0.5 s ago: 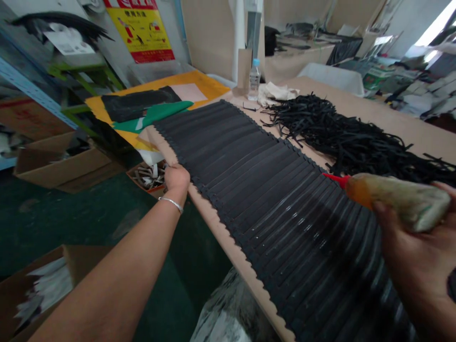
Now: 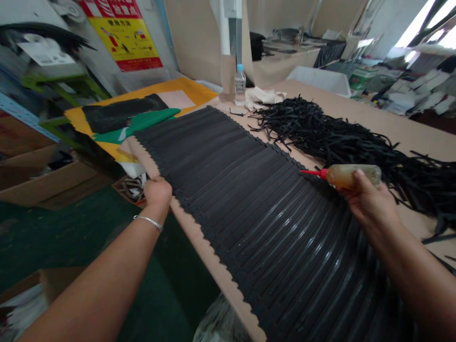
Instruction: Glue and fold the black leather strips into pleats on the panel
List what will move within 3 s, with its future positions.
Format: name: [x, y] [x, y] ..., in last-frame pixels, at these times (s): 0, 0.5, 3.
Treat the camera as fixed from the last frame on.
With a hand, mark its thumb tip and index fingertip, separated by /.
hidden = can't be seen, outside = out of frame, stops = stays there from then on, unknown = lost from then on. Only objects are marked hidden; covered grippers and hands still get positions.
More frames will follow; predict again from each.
glue squeeze bottle with red nozzle: [349, 177] [341, 180] [331, 176]
right hand: [354, 172]/[363, 173] [346, 174]/[350, 176] [334, 170]/[341, 170]

